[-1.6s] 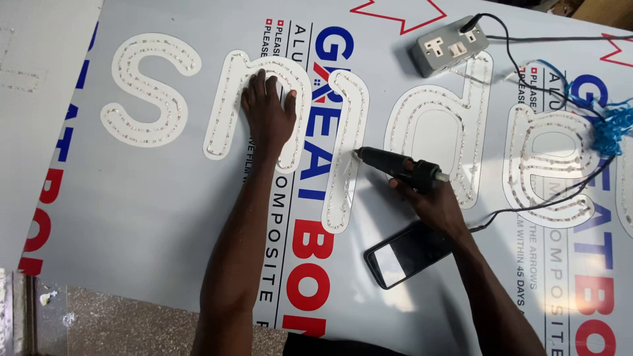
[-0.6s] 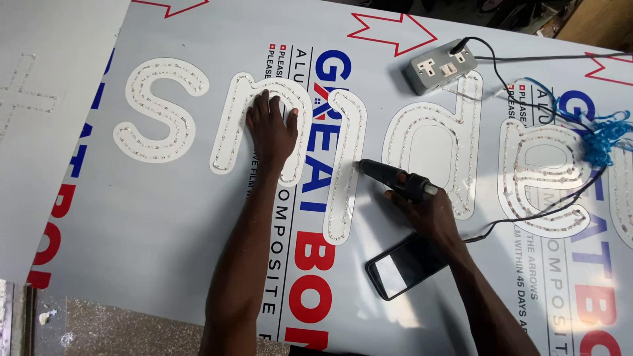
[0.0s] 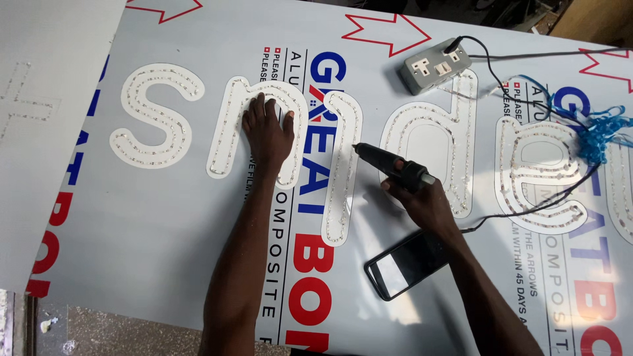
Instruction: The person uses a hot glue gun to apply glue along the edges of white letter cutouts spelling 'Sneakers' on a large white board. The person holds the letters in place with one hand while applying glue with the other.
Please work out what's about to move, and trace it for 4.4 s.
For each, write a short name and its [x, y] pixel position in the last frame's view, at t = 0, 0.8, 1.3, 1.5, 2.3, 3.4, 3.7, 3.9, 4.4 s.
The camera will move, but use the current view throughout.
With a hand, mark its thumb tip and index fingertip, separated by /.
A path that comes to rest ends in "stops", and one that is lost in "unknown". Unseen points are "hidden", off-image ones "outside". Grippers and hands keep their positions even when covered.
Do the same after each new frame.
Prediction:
black hot glue gun: [394, 166] [392, 163] [395, 157] [389, 151] [383, 145] [393, 146] [395, 143] [393, 137] [385, 123]
left hand: [293, 114]/[274, 102] [291, 111]/[266, 91] [288, 115]/[285, 119] [287, 115]/[285, 118] [291, 114]/[284, 113] stops
right hand: [387, 183]/[390, 176] [385, 177]/[388, 184] [382, 171]/[390, 180] [382, 166]/[388, 174] [373, 157]/[379, 167] [385, 159]/[390, 148] [383, 161]/[391, 148] [380, 150]/[388, 140] [376, 134]/[379, 132]

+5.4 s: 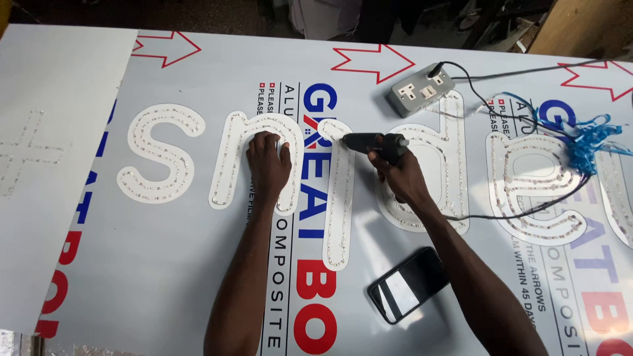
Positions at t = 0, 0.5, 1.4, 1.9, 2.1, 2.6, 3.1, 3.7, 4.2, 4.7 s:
black hot glue gun: [377, 144] [385, 140] [380, 137] [376, 137] [368, 131] [361, 125] [360, 125] [382, 129] [399, 171] [394, 195]
left hand: [286, 144]/[279, 141] [286, 144]/[280, 141] [287, 144]/[280, 141] [287, 145]/[281, 142] [287, 145]/[280, 141] [286, 143]/[279, 140] [286, 144]/[279, 141] [286, 144]/[279, 141] [287, 150]/[281, 144] [302, 201]/[303, 201]
right hand: [368, 155]/[374, 149] [373, 158]/[376, 150] [370, 144]/[374, 149] [369, 146]/[370, 146] [360, 140]/[362, 141] [353, 131]/[359, 139] [353, 132]/[358, 134] [373, 139]/[376, 144] [390, 194]/[392, 181] [388, 219]/[391, 211]

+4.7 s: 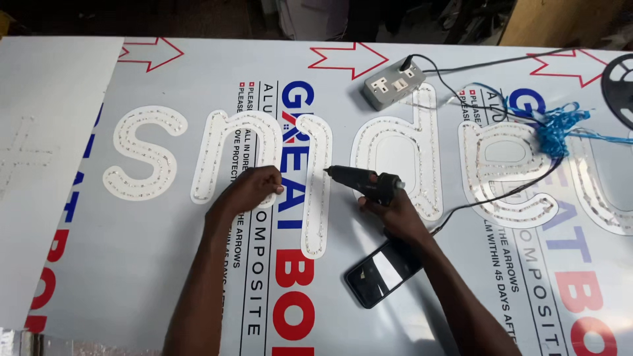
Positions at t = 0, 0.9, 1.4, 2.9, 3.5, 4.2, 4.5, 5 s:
black hot glue gun: [366, 183] [356, 192] [348, 200] [313, 202] [308, 203] [313, 205] [322, 201] [314, 199]
left hand: [277, 191]/[278, 191] [255, 175]/[253, 176] [254, 190]/[258, 186] [265, 202]/[266, 198] [265, 201]/[261, 194] [272, 191]/[260, 187] [274, 188]/[259, 184] [269, 190]/[259, 186]
right hand: [361, 206]/[364, 199] [350, 212]/[360, 204] [345, 220]/[353, 218] [313, 224]/[316, 217] [302, 222]/[310, 218] [307, 224]/[316, 218] [315, 222]/[324, 215] [304, 217]/[313, 216]

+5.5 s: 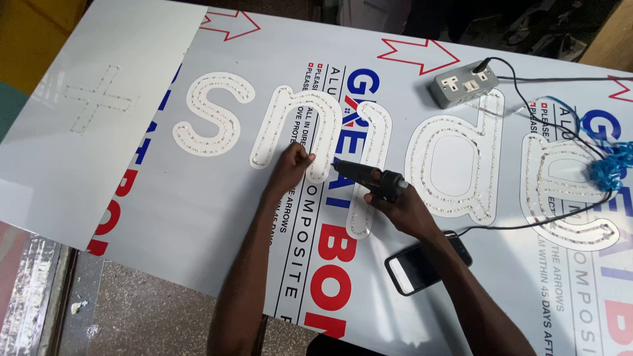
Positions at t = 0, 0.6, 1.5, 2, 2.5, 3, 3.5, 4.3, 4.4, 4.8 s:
black hot glue gun: [370, 178] [365, 161] [384, 149] [377, 159] [371, 169] [408, 174] [468, 205] [357, 184] [359, 176] [356, 155]
black smartphone: [428, 263] [428, 263] [428, 263] [428, 263] [428, 263] [428, 263] [428, 263] [329, 263] stops
left hand: [311, 156]/[307, 156] [300, 133]/[296, 135] [297, 135]/[294, 135] [296, 135]/[293, 135] [299, 139]/[296, 141] [300, 141]/[297, 146] [302, 138]/[300, 140] [299, 140]/[294, 145] [300, 143]/[294, 147] [297, 146]/[292, 145]
right hand: [365, 193]/[370, 194] [360, 187]/[362, 186] [369, 189]/[372, 186] [370, 185]/[372, 185] [367, 187]/[368, 183] [395, 200]/[398, 194] [463, 224]/[451, 214] [339, 201]/[342, 197] [341, 191]/[346, 189] [346, 170]/[349, 167]

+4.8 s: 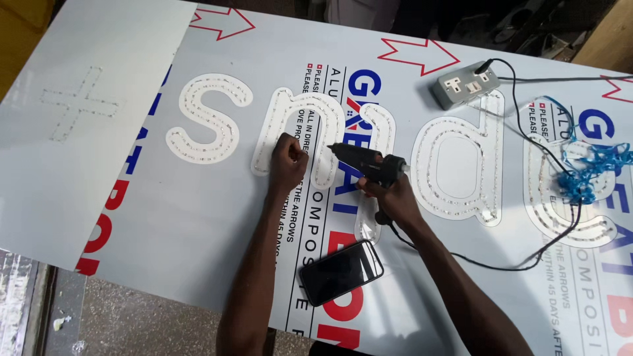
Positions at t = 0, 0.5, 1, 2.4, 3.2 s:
black hot glue gun: [368, 163] [362, 159] [365, 162] [358, 154] [379, 155]
right hand: [358, 179]/[360, 175] [351, 176]/[354, 168] [351, 176]/[355, 172] [347, 168]/[352, 169] [369, 171]/[372, 168]

